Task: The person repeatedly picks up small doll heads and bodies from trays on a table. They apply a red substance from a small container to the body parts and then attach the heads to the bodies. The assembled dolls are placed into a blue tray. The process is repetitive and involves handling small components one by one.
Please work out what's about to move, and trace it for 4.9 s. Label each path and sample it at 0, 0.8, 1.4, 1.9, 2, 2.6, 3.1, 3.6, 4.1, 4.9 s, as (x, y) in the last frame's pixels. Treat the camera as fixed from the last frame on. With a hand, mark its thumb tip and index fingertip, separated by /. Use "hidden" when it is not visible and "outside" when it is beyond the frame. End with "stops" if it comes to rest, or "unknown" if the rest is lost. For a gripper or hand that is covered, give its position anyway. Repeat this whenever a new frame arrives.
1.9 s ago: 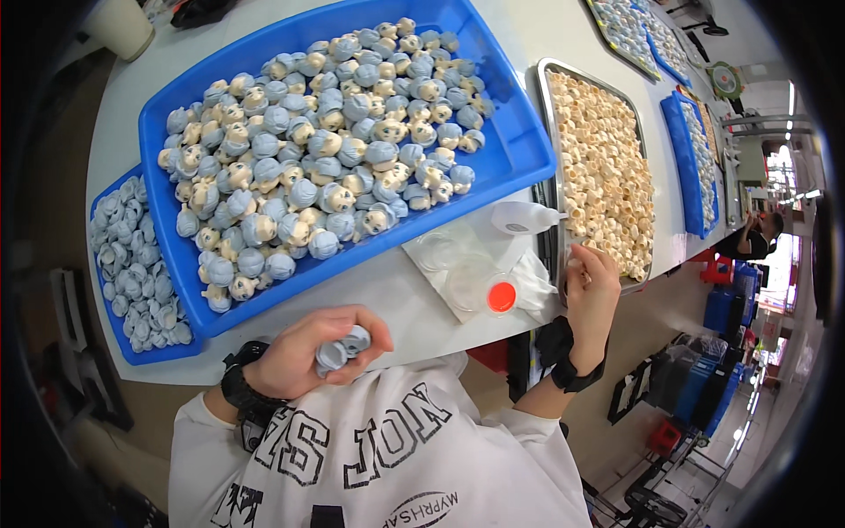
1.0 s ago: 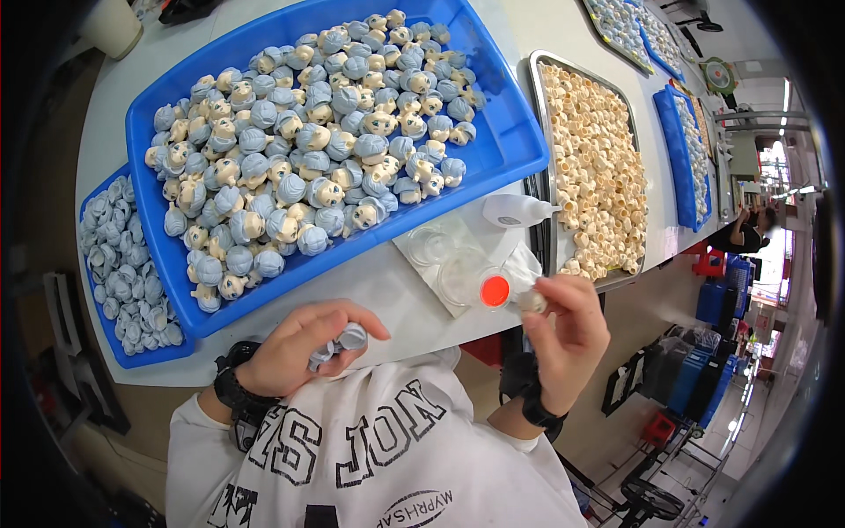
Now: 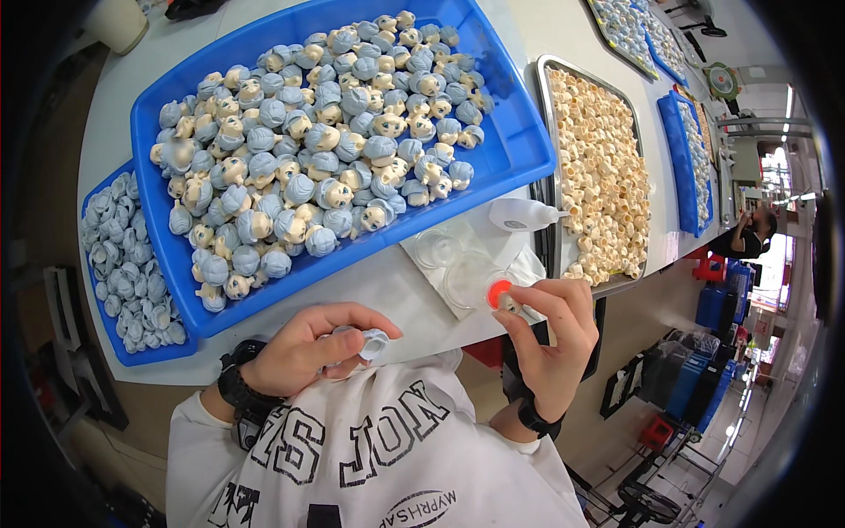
bunch of light blue doll hair pieces: (357, 345) (360, 349) (348, 354) (351, 381) (349, 385) (265, 349) (341, 340) (344, 337) (358, 343) (352, 334)
cream doll head: (508, 302) (481, 358) (397, 370) (395, 391) (391, 401) (268, 321) (182, 240) stops
cream doll head: hidden hidden hidden hidden hidden hidden (589, 279) (576, 301) (560, 305) (509, 301)
left hand: (362, 336)/(392, 333) (363, 355)/(391, 334) (377, 384)/(393, 333) (382, 402)/(405, 330) (380, 416)/(403, 342) (248, 370)/(295, 338) (344, 323)/(373, 315) (359, 339)/(391, 323) (357, 337)/(394, 332) (349, 325)/(383, 314)
right hand: (502, 313)/(519, 292) (460, 373)/(498, 345) (386, 399)/(401, 356) (371, 416)/(385, 365) (370, 424)/(387, 377) (572, 294)/(583, 286) (584, 279)/(594, 281) (568, 309)/(584, 288) (541, 319)/(567, 294) (501, 310)/(519, 290)

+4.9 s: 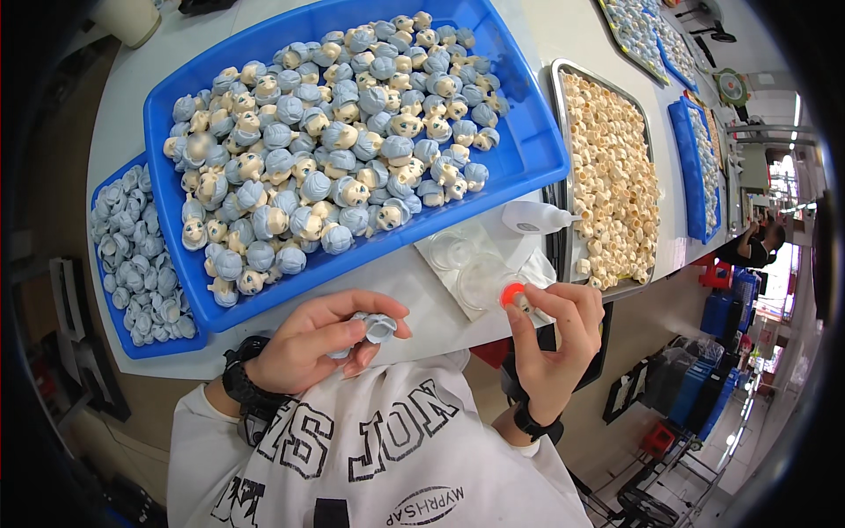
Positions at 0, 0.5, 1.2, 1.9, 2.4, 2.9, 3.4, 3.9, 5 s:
bunch of light blue doll hair pieces: (364, 331) (361, 330) (368, 344) (354, 334) (363, 371) (332, 382) (349, 345) (357, 345) (366, 329)
cream doll head: (520, 302) (520, 303) (447, 367) (402, 354) (409, 389) (368, 402) hidden hidden hidden
cream doll head: hidden hidden hidden hidden hidden hidden (583, 261) (586, 271) (577, 282)
left hand: (362, 323)/(395, 312) (365, 334)/(395, 309) (384, 365)/(407, 329) (383, 355)/(399, 324) (387, 394)/(404, 373) (331, 413)/(370, 395) (346, 328)/(408, 325) (371, 347)/(400, 337) (362, 329)/(394, 301)
right hand: (512, 311)/(530, 292) (511, 312)/(531, 293) (431, 387)/(464, 352) (393, 383)/(408, 331) (390, 404)/(406, 361) (442, 418)/(463, 366) (585, 270)/(590, 254) (589, 271)/(592, 263) (581, 294)/(583, 272)

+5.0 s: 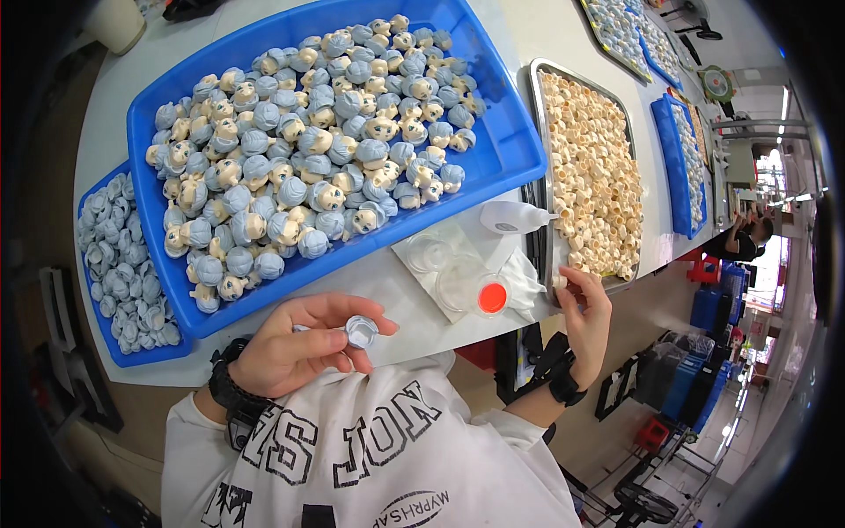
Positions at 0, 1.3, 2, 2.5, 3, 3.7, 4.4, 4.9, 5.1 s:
bunch of light blue doll hair pieces: (346, 333) (345, 339) (344, 338) (346, 337) (348, 344) (330, 347) (331, 359) (327, 385) (321, 384)
cream doll head: (560, 281) (495, 302) (501, 299) (505, 304) (462, 367) (388, 359) (385, 368) (368, 394) (364, 400)
left hand: (341, 332)/(373, 304) (339, 344)/(376, 320) (341, 340)/(377, 319) (344, 340)/(378, 318) (368, 369)/(391, 330) (371, 378)/(383, 317) (366, 378)/(376, 350) (359, 409)/(359, 392) (339, 404)/(345, 387)
right hand: (565, 293)/(566, 271) (493, 313)/(510, 295) (492, 300)/(521, 303) (507, 314)/(510, 296) (448, 379)/(475, 348) (385, 385)/(393, 334) (360, 393)/(375, 347) (352, 424)/(367, 371) (359, 438)/(366, 371)

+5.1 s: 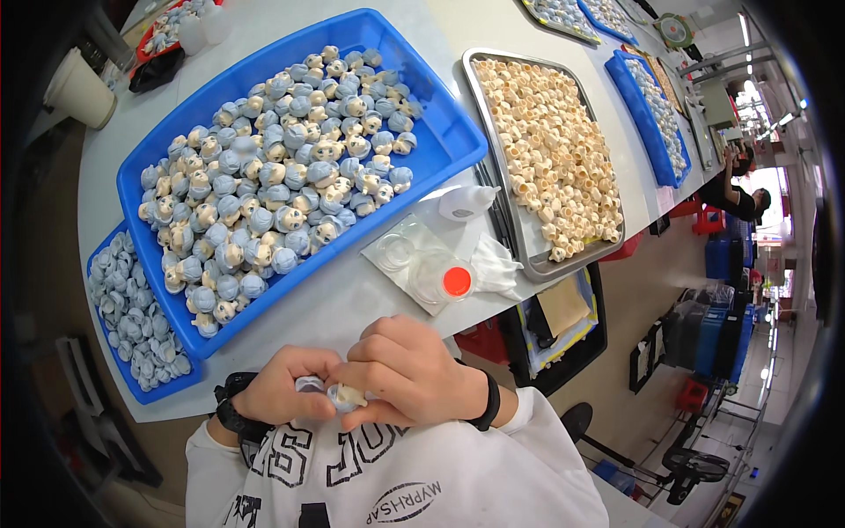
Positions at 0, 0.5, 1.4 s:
bunch of light blue doll hair pieces: (310, 385) (314, 359) hidden
cream doll head: hidden (550, 232) (349, 371)
left hand: (324, 400)/(337, 388) (299, 348)/(334, 342) (337, 369)/(371, 356)
right hand: (347, 430)/(342, 366) (551, 236)/(561, 223) (350, 383)/(344, 353)

